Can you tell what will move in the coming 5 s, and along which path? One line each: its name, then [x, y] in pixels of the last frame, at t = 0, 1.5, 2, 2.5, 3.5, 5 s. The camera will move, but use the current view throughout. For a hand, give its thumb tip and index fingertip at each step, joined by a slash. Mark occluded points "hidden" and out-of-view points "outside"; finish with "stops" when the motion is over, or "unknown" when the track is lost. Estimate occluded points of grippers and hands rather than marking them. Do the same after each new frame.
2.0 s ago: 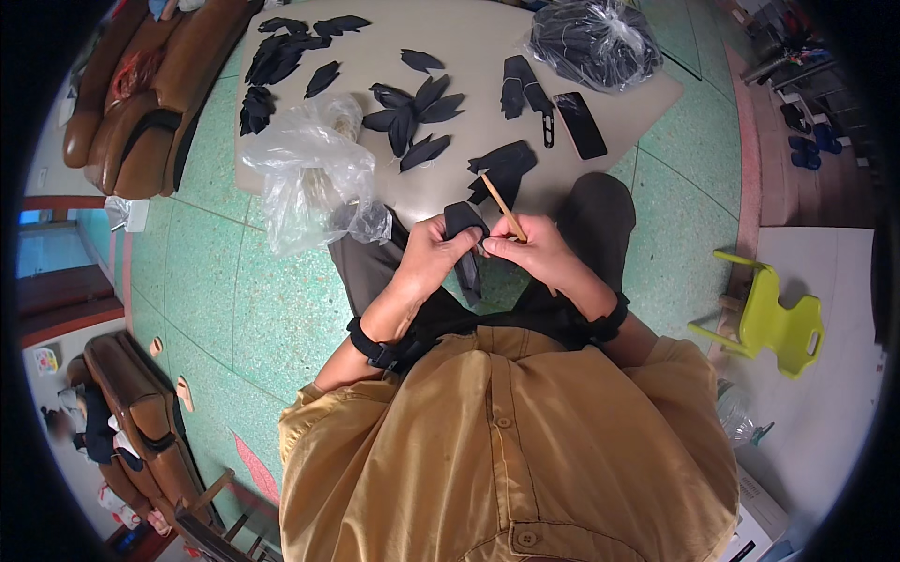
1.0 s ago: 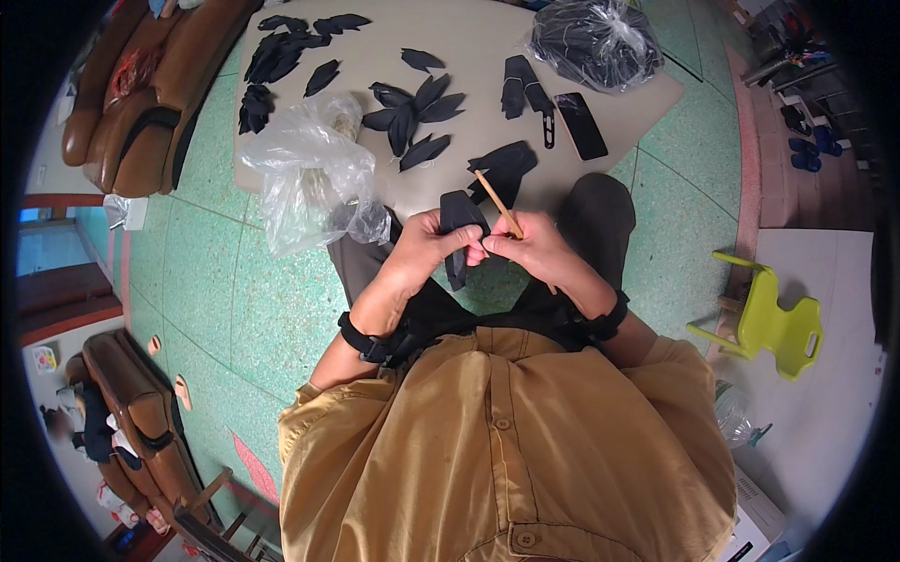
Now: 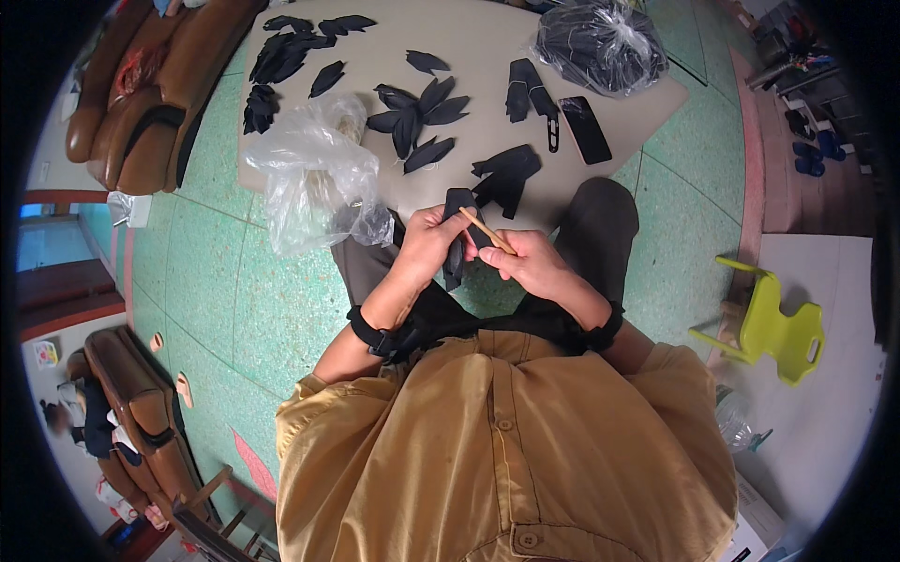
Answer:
wooden stick: [506, 249] [535, 219] [531, 223] [534, 224] [544, 217] [531, 232]
black two-pronged fabric piece: [460, 222] [496, 209] [505, 217] [507, 213] [517, 199] [482, 224]
left hand: [470, 214]/[475, 229] [484, 225]/[478, 210] [487, 223]/[481, 220] [483, 218]/[477, 220] [468, 215]/[466, 201] [473, 226]/[467, 239]
right hand: [482, 253]/[488, 259] [504, 210]/[503, 210] [500, 215]/[500, 221] [508, 211]/[505, 217] [513, 199]/[514, 207] [498, 235]/[502, 245]

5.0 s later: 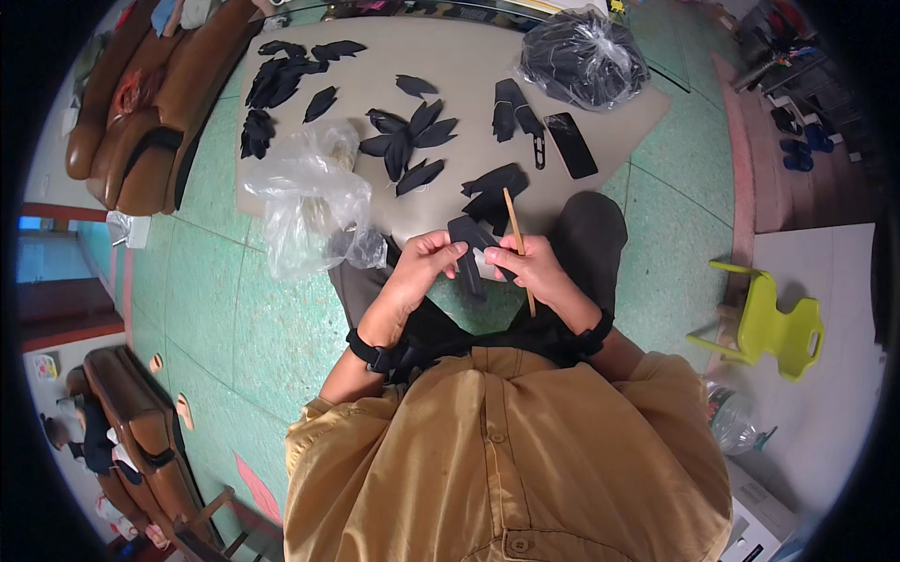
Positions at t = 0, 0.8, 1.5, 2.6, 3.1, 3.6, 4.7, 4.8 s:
wooden stick: [520, 249] [516, 258] [530, 260] [543, 230] [498, 236] [499, 256] [521, 254] [523, 255]
black two-pronged fabric piece: [471, 242] [468, 251] [501, 261] [471, 173] stops
black two-pronged fabric piece: [419, 176] [419, 176] [419, 176] [420, 175] [476, 233] [484, 270] [462, 233] [463, 234]
left hand: [464, 245]/[459, 257] [470, 235]/[475, 251] [489, 301]/[485, 311] [412, 193]/[401, 184] [473, 252]/[465, 253] [463, 247]/[465, 247] [435, 222]/[443, 222] [437, 224]/[444, 223]
right hand: [489, 253]/[493, 262] [487, 270]/[496, 274] [504, 253]/[509, 260] [527, 201]/[533, 208] [478, 228]/[490, 234] [471, 254]/[483, 259] [493, 247]/[511, 252] [492, 246]/[509, 250]

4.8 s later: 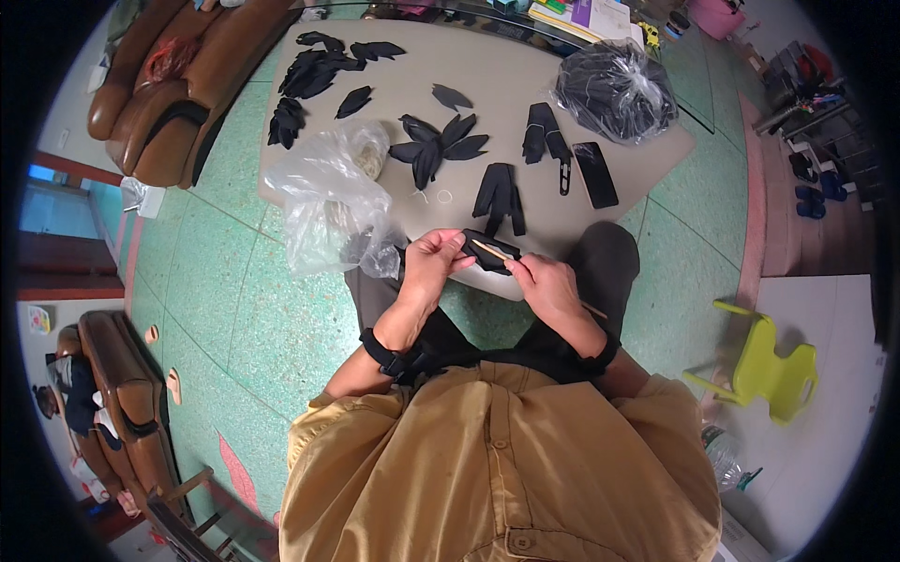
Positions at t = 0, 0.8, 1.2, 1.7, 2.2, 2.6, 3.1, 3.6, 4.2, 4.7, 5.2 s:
wooden stick: [539, 277] [532, 279] [534, 285] [531, 272] [530, 242] [534, 260] [529, 269] [532, 271] [559, 270] stops
black two-pronged fabric piece: [487, 251] [487, 254] [488, 259] [485, 253] [504, 274] [496, 264] [497, 281] [496, 279] [506, 280] [506, 281] [496, 288]
left hand: [458, 237]/[465, 237] [455, 236]/[462, 238] [460, 239]/[467, 244] [461, 225]/[468, 229] [491, 250]/[494, 254] [474, 238]/[482, 244] [487, 259]/[493, 261] [484, 258]/[487, 262] [475, 269]/[477, 267] stops
right hand: [510, 265]/[525, 271] [508, 268]/[518, 269] [502, 276]/[514, 275] [502, 265]/[518, 267] [506, 244]/[507, 251] [512, 259]/[521, 253] [508, 268]/[512, 259] [514, 271]/[514, 260] [530, 270]/[539, 260] [529, 267]/[536, 258] [530, 272]/[538, 266]

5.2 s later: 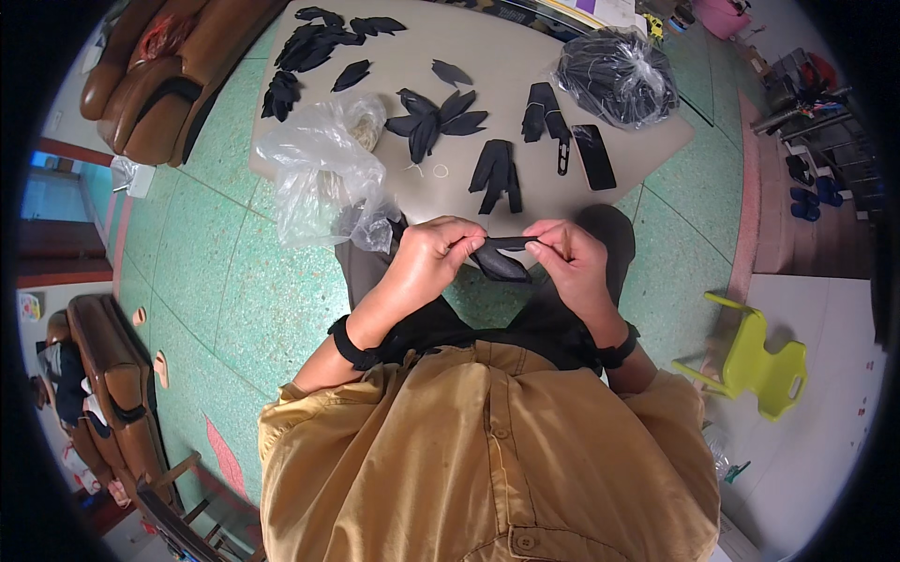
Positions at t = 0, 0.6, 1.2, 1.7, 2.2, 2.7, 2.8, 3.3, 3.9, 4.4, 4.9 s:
wooden stick: [558, 250] [553, 253] [547, 252] [543, 235] [520, 229] [541, 233] [553, 227] [537, 236] stops
black two-pronged fabric piece: [502, 256] [494, 259] [483, 261] [485, 220] [486, 236] [498, 240] [504, 239] [498, 247] [494, 251] stops
left hand: [479, 242]/[479, 235] [482, 243]/[484, 235] [491, 251]/[493, 243] [474, 217]/[472, 214] [477, 231]/[482, 217] [472, 233]/[477, 225] [463, 238]/[466, 228] [483, 243]/[483, 233] [483, 242]/[479, 236] stops
right hand: [532, 247]/[540, 241] [520, 247]/[523, 238] [512, 248]/[520, 249] [517, 236]/[520, 238] [497, 219]/[504, 228] [517, 216]/[514, 222] [528, 216]/[524, 219] [510, 229]/[503, 228] [504, 229]/[501, 229] [506, 231]/[505, 227] [502, 237]/[502, 233]

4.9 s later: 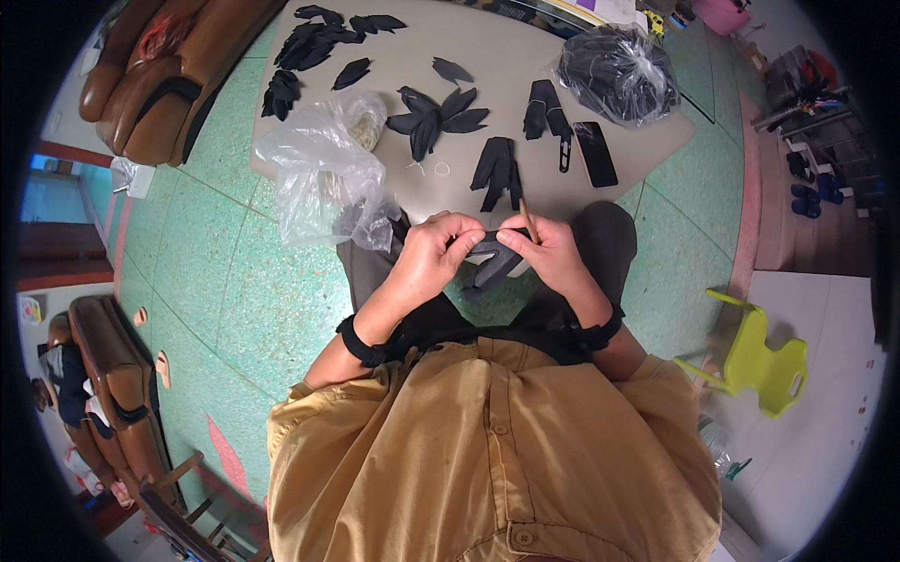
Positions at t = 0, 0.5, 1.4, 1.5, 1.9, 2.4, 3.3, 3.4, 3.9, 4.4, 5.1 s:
wooden stick: [536, 236] [535, 249] [524, 248] [523, 255] [515, 277] [523, 277] [524, 253] [538, 243] [540, 226] [529, 229] [540, 228]
black two-pronged fabric piece: [495, 254] [492, 267] [481, 246] [480, 247] [477, 256] [483, 268] [496, 275] [500, 272] [503, 253] [475, 230] [481, 210]
left hand: [479, 238]/[475, 231] [476, 248]/[475, 239] [480, 238]/[477, 231] [477, 242]/[477, 230] [470, 246]/[477, 242] [470, 253]/[469, 251] [478, 251]/[484, 245] [474, 258]/[478, 256] [480, 250]/[474, 258] [465, 210]/[478, 235] [469, 211]/[464, 214]
right hand: [503, 235]/[504, 232] [504, 252]/[507, 247] [491, 249]/[503, 235] [491, 252]/[504, 240] [490, 262]/[501, 253] [493, 271]/[501, 259] [494, 264]/[502, 269] [512, 261]/[517, 265] [510, 221]/[515, 236] [501, 233]/[495, 230] [503, 227]/[512, 223]

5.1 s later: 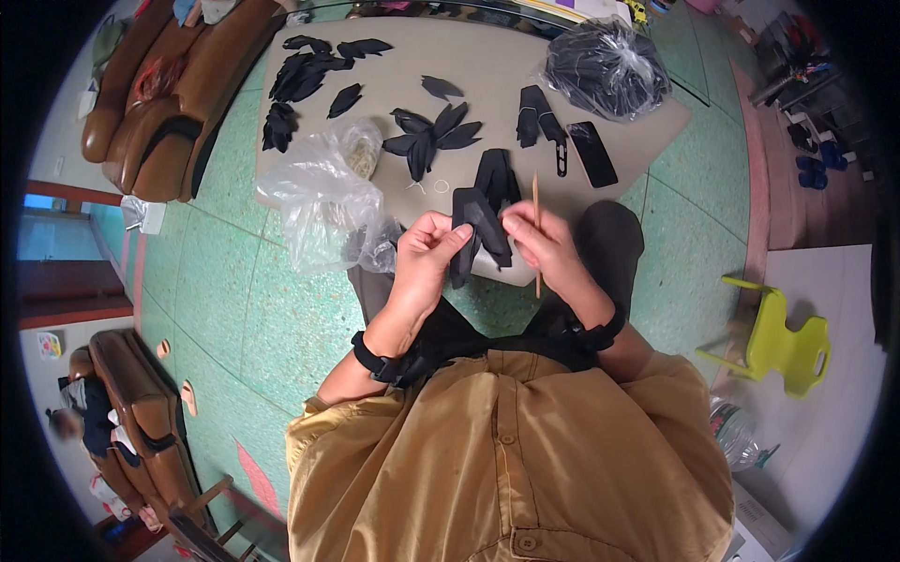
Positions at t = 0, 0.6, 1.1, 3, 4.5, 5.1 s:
wooden stick: [537, 236] [538, 240] [539, 243] [533, 247] [534, 260] [528, 258]
black two-pronged fabric piece: [477, 225] [478, 239] [494, 238] [486, 252] [474, 250] [475, 253]
left hand: [465, 227]/[460, 231] [470, 240]/[470, 234] [493, 261]/[487, 245] [487, 258]/[485, 247] [484, 254]/[489, 257] [485, 247]/[490, 254]
right hand: [500, 240]/[509, 234] [495, 250]/[491, 238] [502, 237]/[507, 234] [499, 247]/[500, 237] [508, 269]/[509, 270] [499, 261]/[506, 267]

